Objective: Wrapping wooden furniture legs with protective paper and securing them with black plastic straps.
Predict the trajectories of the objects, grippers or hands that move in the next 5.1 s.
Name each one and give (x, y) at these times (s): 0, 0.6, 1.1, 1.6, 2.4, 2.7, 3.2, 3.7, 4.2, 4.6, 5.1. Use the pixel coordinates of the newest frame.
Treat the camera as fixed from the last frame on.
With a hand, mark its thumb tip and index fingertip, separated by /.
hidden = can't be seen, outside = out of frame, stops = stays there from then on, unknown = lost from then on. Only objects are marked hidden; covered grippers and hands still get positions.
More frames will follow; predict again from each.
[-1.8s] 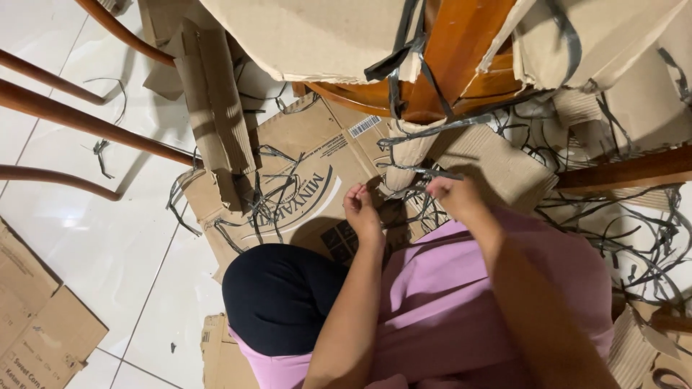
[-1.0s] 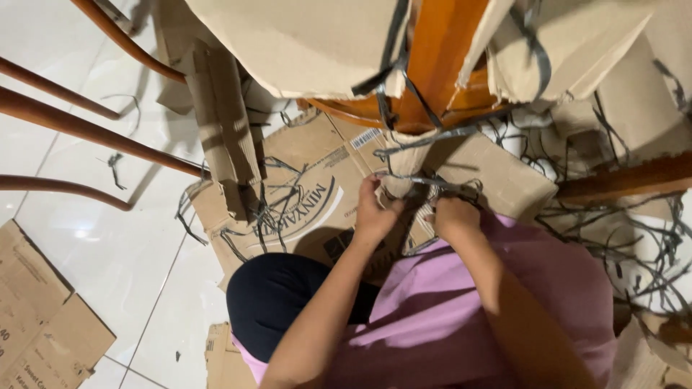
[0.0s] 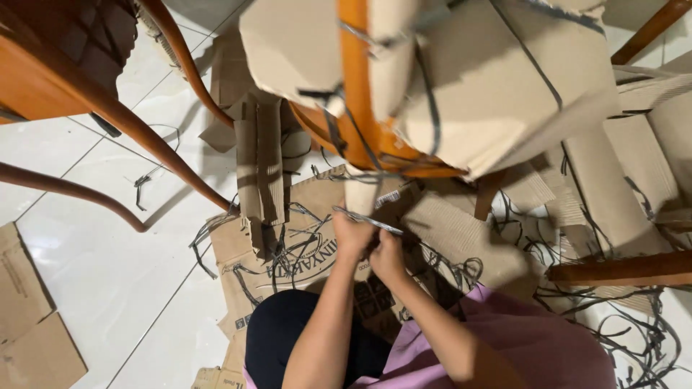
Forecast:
wooden chair wrapped in brown paper: (427, 86) (410, 108) (411, 115) (396, 132) (371, 136) (377, 137) (412, 135) stops
brown corrugated paper sheet: (470, 238) (470, 238) (470, 238) (470, 238) (470, 238) (486, 275) (477, 260) (499, 244) (509, 226) (500, 221) (469, 238)
left hand: (382, 211)/(365, 194) (343, 221)/(335, 207) (378, 244)/(318, 222) (445, 277)/(428, 241) (467, 320)/(473, 306) (465, 309)/(475, 301) (485, 300)/(479, 249) (473, 258)/(470, 225) (480, 235)/(478, 215) (460, 286)/(440, 244) (480, 317)/(483, 309)
right hand: (377, 238)/(372, 231) (376, 273)/(375, 263) (444, 273)/(442, 265) (471, 205)/(479, 191) (454, 223)/(462, 214) (460, 229)/(474, 211) (489, 282)/(481, 263) (531, 236)/(534, 223) (492, 231)/(551, 194) (482, 213)/(529, 185) (460, 205)/(483, 184)

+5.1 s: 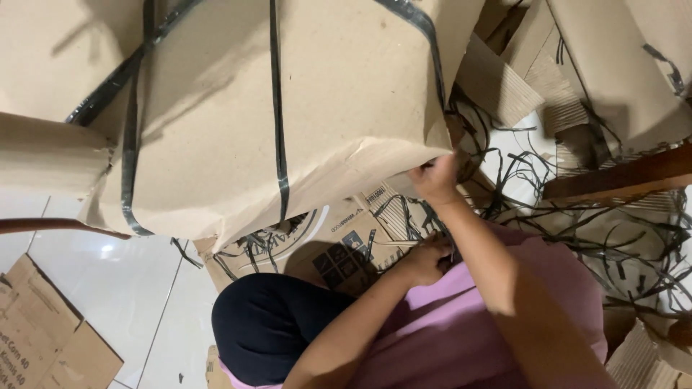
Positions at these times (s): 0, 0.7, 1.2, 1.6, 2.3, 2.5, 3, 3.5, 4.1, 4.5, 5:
wooden chair wrapped in brown paper: (254, 103) (254, 103) (254, 103) (254, 103) (254, 103) (254, 103) (254, 103) (261, 122) (241, 96) (199, 84) (157, 96)
brown corrugated paper sheet: (416, 189) (403, 194) (409, 201) (412, 205) (381, 201) (390, 210) (388, 237) (384, 217) (382, 210) (344, 203) (338, 208)
left hand: (453, 265)/(458, 254) (395, 195)/(379, 167) (431, 257)/(438, 220) (448, 267)/(459, 241) (409, 256)/(407, 218) (421, 273)/(430, 250) (340, 261)/(333, 237) (254, 228)/(203, 224) (223, 183)/(195, 182) (189, 141)/(173, 142) (197, 167)/(152, 161)
right hand: (393, 156)/(418, 122) (375, 177)/(395, 145) (393, 181)/(401, 150) (383, 174)/(395, 144) (366, 168)/(382, 142) (373, 178)/(392, 147) (369, 202)/(386, 176) (369, 201)/(394, 176) (366, 196)/(392, 180) (330, 192)/(356, 177) (321, 196)/(351, 181)

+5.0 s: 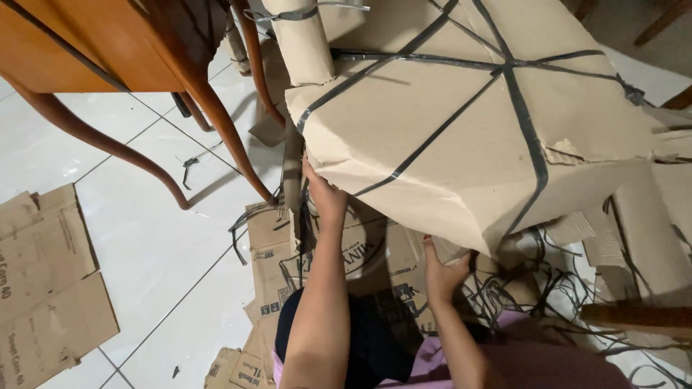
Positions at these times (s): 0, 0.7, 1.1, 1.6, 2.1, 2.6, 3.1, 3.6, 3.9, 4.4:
wooden chair wrapped in brown paper: (460, 119) (488, 148) stops
brown corrugated paper sheet: (446, 253) (460, 260) (460, 260) (463, 274) (471, 275) (459, 274) (442, 276) (452, 267) (472, 261) (472, 261)
black plastic strap: hidden hidden hidden (489, 275) (500, 270) (502, 248) (439, 261) (432, 262) (427, 262) (441, 266)
left hand: (339, 174)/(305, 155) (451, 280)/(432, 241) (451, 266)/(442, 230) (447, 273)/(439, 239) (451, 273)/(435, 242) (446, 275)/(440, 240) (419, 263)/(424, 241) (419, 239)/(420, 234) (424, 244)/(418, 239) (441, 260)/(435, 253)
right hand: (422, 239)/(451, 236) (440, 261)/(437, 262) (425, 286)/(430, 276) (489, 269)/(489, 264) (505, 275)/(503, 272) (508, 253)/(507, 242) (454, 255)/(450, 262) (447, 255)/(438, 252) (455, 264)/(448, 263) (443, 269)/(458, 255)

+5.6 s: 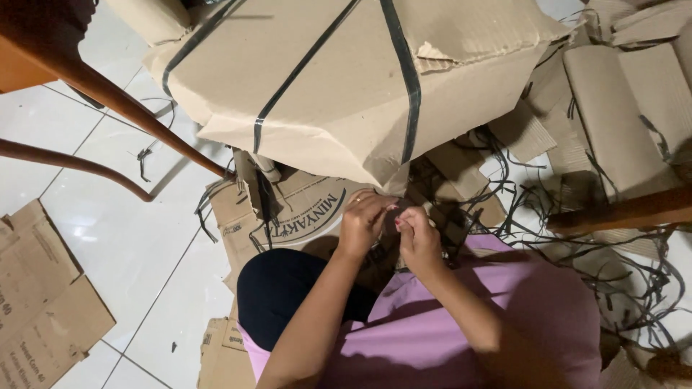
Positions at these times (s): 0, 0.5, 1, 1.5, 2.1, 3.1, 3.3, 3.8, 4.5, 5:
black plastic strap: (396, 210) (398, 202) (387, 201) (389, 203) (385, 202) (381, 209) (379, 206) (382, 202) stops
left hand: (397, 204)/(397, 203) (393, 206)/(396, 209) (389, 206)/(389, 214) (385, 201)/(385, 210) (384, 202)/(370, 199) (370, 201)/(374, 202) (371, 196)/(374, 199) (363, 193)/(367, 197) (383, 197)/(379, 197) (378, 197)/(378, 201)
right hand: (403, 220)/(401, 217) (414, 207)/(414, 196) (398, 208)/(395, 210) (392, 212)/(399, 209) (389, 212)/(387, 211) (383, 219)/(387, 219) (377, 218)/(380, 221) (397, 218)/(392, 224) stops

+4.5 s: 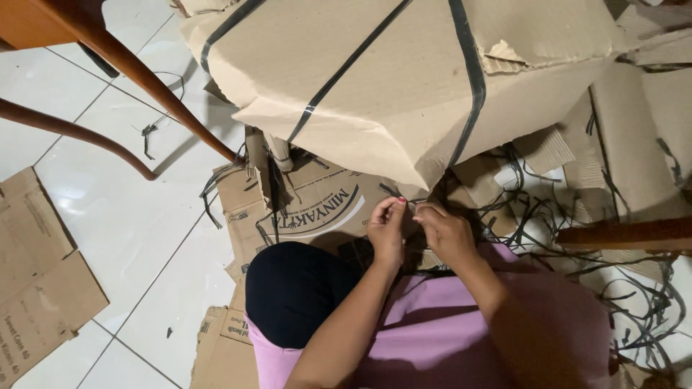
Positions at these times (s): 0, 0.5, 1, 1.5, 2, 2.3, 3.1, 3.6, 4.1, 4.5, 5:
left hand: (402, 197)/(396, 197) (398, 197)/(397, 201) (401, 205)/(407, 210) (403, 204)/(405, 210) (405, 205)/(389, 191) (406, 203)/(391, 186) (391, 211)/(385, 208) (397, 207)/(381, 206) (400, 206)/(381, 202) (391, 198)/(376, 197) (427, 254)/(419, 252)
right hand: (417, 216)/(413, 222) (417, 220)/(415, 223) (399, 206)/(395, 206) (404, 209)/(401, 208) (413, 211)/(404, 208) (414, 210)/(405, 205) (403, 207)/(400, 207) (407, 206)/(407, 205) (408, 209)/(408, 202) (419, 205)/(423, 197) (450, 228)/(449, 223)

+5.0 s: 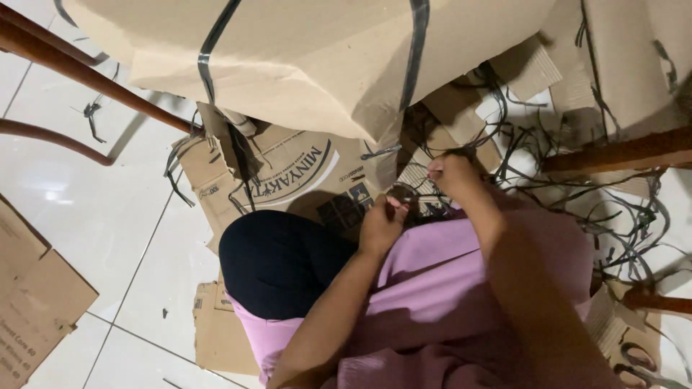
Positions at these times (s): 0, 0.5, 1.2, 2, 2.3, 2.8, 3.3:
black plastic strap: hidden (411, 199) (424, 181) (429, 149) (412, 126) (409, 125) (396, 140)
left hand: (405, 205)/(398, 205) (417, 228)/(411, 222) (423, 185)/(413, 164) (359, 159)/(368, 158) (337, 144)/(335, 137) (337, 115)/(331, 100) (347, 152)/(349, 150)
right hand: (430, 174)/(428, 169) (408, 188)/(412, 186) (434, 177)/(434, 171) (497, 150)/(494, 138) (473, 122)/(477, 118) (412, 105)/(406, 99) (415, 126)/(419, 119)

